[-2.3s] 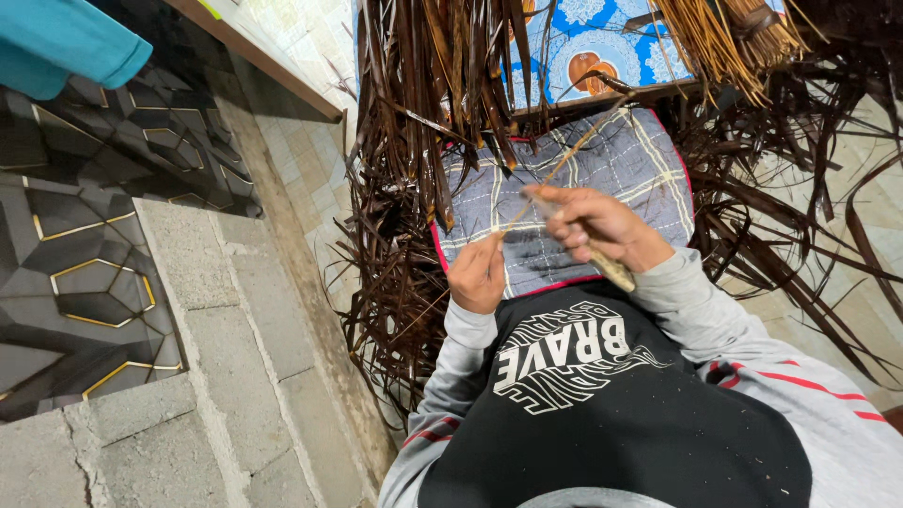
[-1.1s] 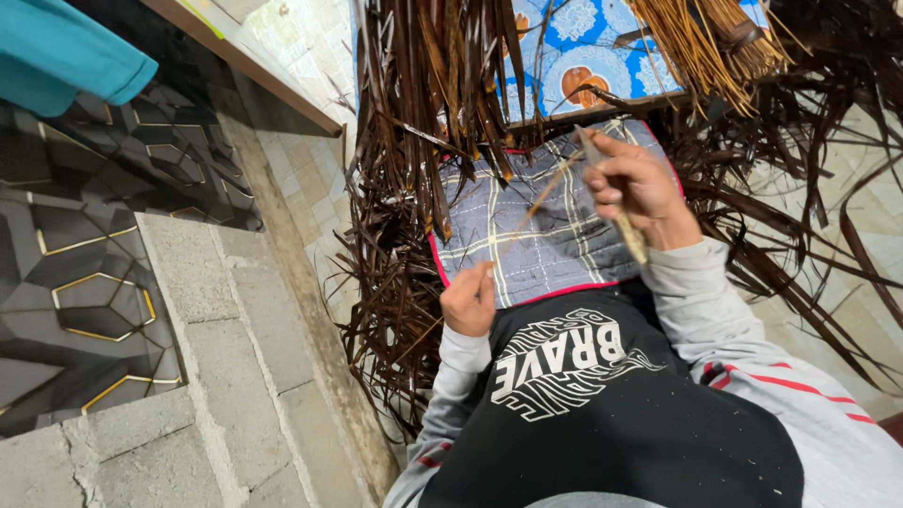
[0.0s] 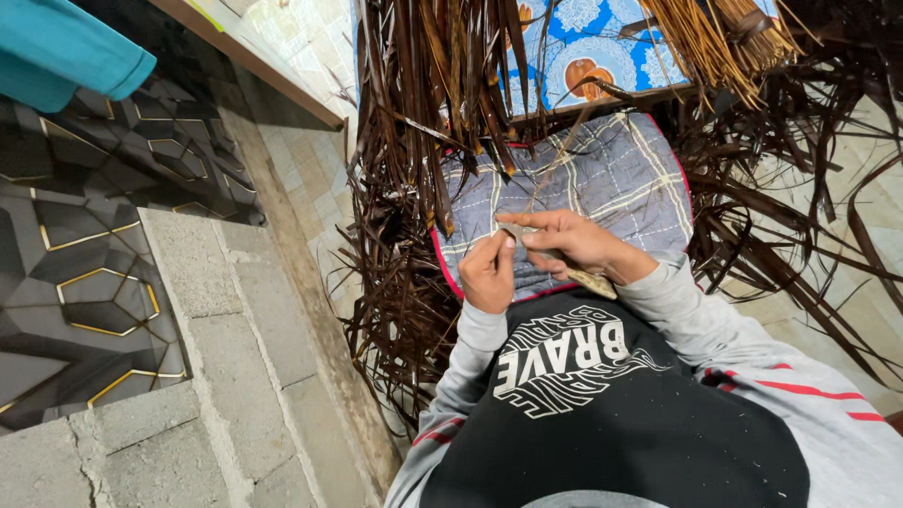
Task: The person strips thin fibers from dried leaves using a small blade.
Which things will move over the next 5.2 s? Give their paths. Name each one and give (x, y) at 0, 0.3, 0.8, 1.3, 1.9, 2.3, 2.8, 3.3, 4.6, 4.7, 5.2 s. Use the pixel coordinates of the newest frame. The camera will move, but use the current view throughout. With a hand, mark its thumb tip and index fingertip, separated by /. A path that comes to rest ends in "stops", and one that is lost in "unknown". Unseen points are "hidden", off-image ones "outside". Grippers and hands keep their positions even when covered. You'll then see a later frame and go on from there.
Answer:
small knife with pale handle: (559, 260) (565, 259) (563, 267) (675, 152) (558, 260) (571, 251) (566, 256) (625, 186) (583, 238) (576, 245) (634, 182)
thin tan leaf rib: (557, 162) (555, 168) (559, 167) (547, 187) (541, 163) (553, 160) (549, 160) (563, 182) (526, 173) (531, 184) (543, 203)
left hand: (507, 239)/(511, 233) (503, 243)/(511, 237) (503, 242)/(505, 236) (462, 264)/(468, 257) (502, 237)/(506, 228) (503, 244)/(509, 236) (498, 243)/(507, 236) (497, 259)/(505, 255) (473, 259)/(478, 253) (479, 256)/(486, 249) (476, 273)/(482, 268)
right hand: (527, 238)/(504, 218) (533, 235)/(507, 215) (526, 248)/(499, 229) (678, 97)/(674, 70) (525, 235)/(501, 209) (539, 218)/(515, 199) (536, 232)/(508, 211) (616, 141)/(600, 110) (556, 210)/(539, 168) (545, 221)/(527, 188) (620, 130)/(609, 88)

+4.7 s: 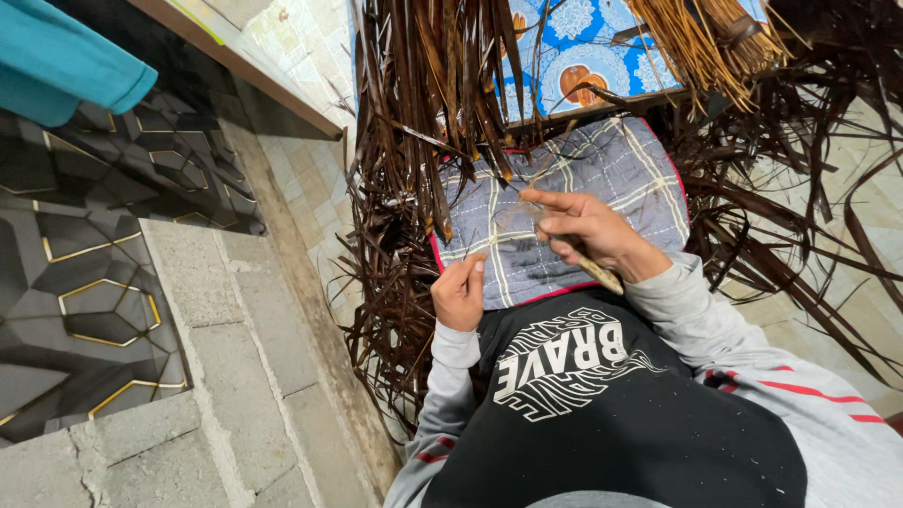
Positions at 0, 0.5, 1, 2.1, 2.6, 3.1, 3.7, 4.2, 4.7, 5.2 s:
small knife with pale handle: (574, 250) (629, 187) (578, 240) (552, 269) (604, 193) (552, 261) (590, 202) (591, 192) (622, 167) (570, 231)
thin tan leaf rib: (529, 190) (541, 209) (547, 183) (548, 170) (555, 173) (551, 153) (547, 168) (537, 167) (516, 163) (543, 161)
left hand: (479, 262)/(485, 255) (476, 280)/(482, 275) (493, 262)/(499, 257) (494, 247)/(498, 242) (485, 269)/(490, 263) (502, 231)/(504, 227) (495, 259)/(498, 254) (480, 266)/(485, 262) (462, 266)/(464, 263) (497, 245)/(499, 241)
right hand: (543, 227)/(524, 195) (615, 136)/(603, 96) (553, 212)/(535, 183) (517, 250)/(498, 229) (586, 146)/(582, 126) (517, 240)/(498, 212) (563, 167)/(550, 147) (568, 149)/(560, 127) (604, 120)/(597, 99) (539, 201)/(521, 181)

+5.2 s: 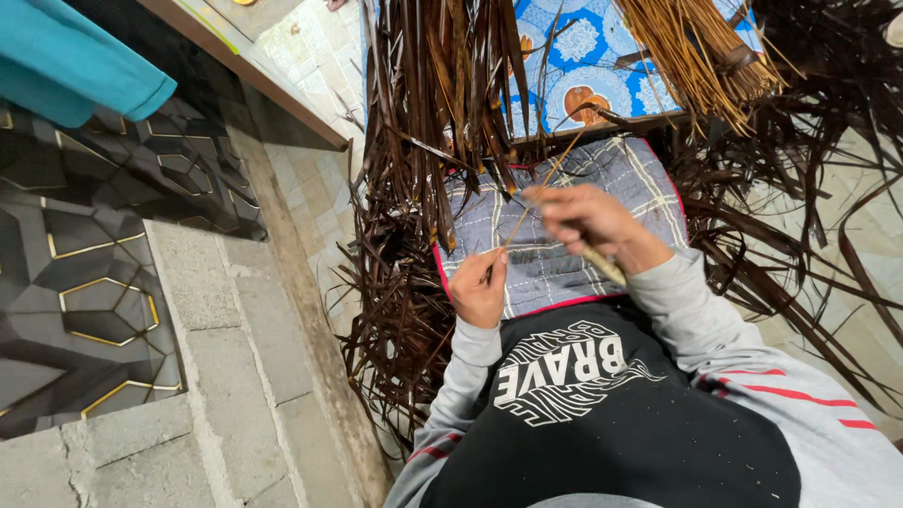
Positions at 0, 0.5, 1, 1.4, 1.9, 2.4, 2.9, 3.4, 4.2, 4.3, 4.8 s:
small knife with pale handle: (574, 241) (625, 175) (555, 277) (577, 247) (647, 145) (559, 288) (595, 241) (590, 246) (554, 267) (555, 266) (545, 269)
thin tan leaf rib: (550, 174) (549, 189) (535, 181) (541, 193) (531, 198) (542, 193) (550, 211) (492, 236) (517, 233) (520, 235) (509, 215)
left hand: (503, 253)/(505, 250) (476, 276)/(476, 271) (510, 254)/(508, 249) (499, 269)/(501, 266) (464, 280)/(466, 281) (506, 255)/(511, 253) (489, 288)/(493, 283) (423, 256)/(428, 250) (510, 242)/(497, 212) (516, 240)/(480, 219) (494, 227)/(500, 212)
right hand: (545, 211)/(528, 192) (612, 113)/(605, 103) (519, 256)/(499, 241) (545, 213)/(527, 204) (640, 85)/(632, 68) (525, 259)/(507, 234) (570, 199)/(560, 193) (567, 201)/(556, 202) (525, 253)/(527, 254) (528, 245)/(530, 243) (528, 265)/(520, 253)

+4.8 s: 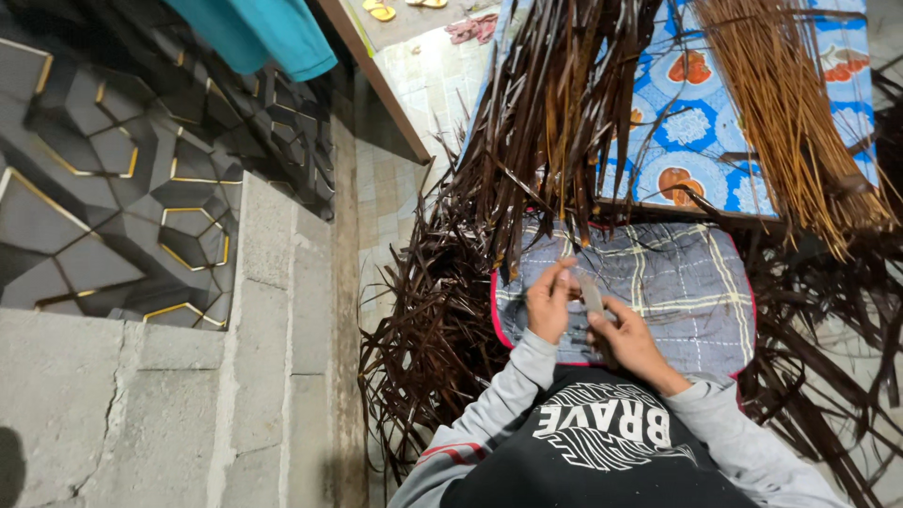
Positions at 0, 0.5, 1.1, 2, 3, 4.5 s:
small knife with pale handle: (604, 325) (615, 332) (631, 329) (661, 327) (639, 347) (635, 338)
thin tan leaf rib: (584, 262) (612, 244) (619, 252) (631, 266) (649, 263) (629, 253)
left hand: (567, 270)/(577, 257) (578, 296)/(584, 295) (580, 314)/(584, 316) (581, 337)/(585, 344) (583, 319)/(588, 323) (571, 313)/(586, 306)
right hand: (589, 315)/(583, 302) (595, 316)/(580, 281) (613, 305)/(600, 275) (645, 297)/(630, 267) (621, 317)/(603, 287) (613, 310)/(598, 277)

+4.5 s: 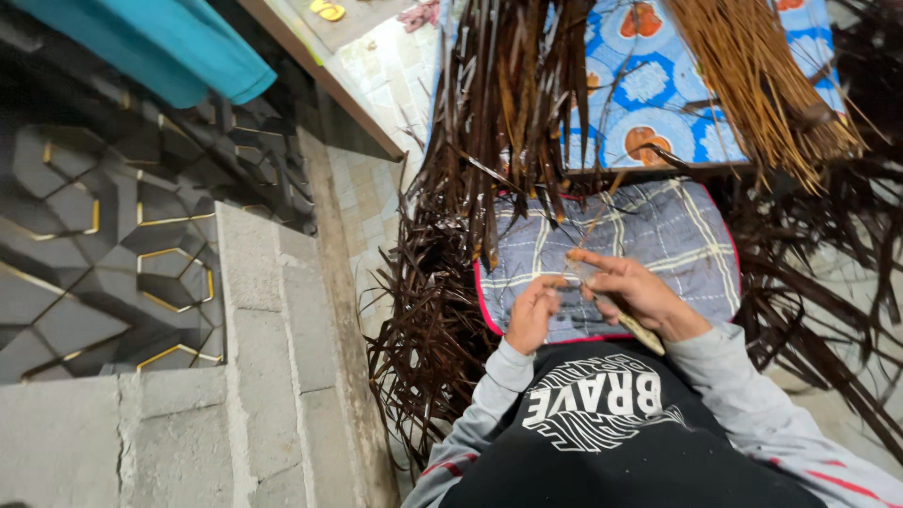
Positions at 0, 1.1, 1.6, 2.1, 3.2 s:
small knife with pale handle: (615, 306) (624, 291) (659, 254) (625, 286) (651, 257)
thin tan leaf rib: (598, 222) (614, 194) (616, 211) (630, 178) (618, 207)
left hand: (552, 291)/(566, 281) (546, 295)/(561, 289) (534, 313)/(549, 309) (556, 281)/(567, 271) (543, 307)/(560, 303)
right hand: (589, 283)/(570, 252) (597, 264)/(580, 233) (640, 222)/(629, 192) (599, 264)/(582, 227) (631, 234)/(616, 204)

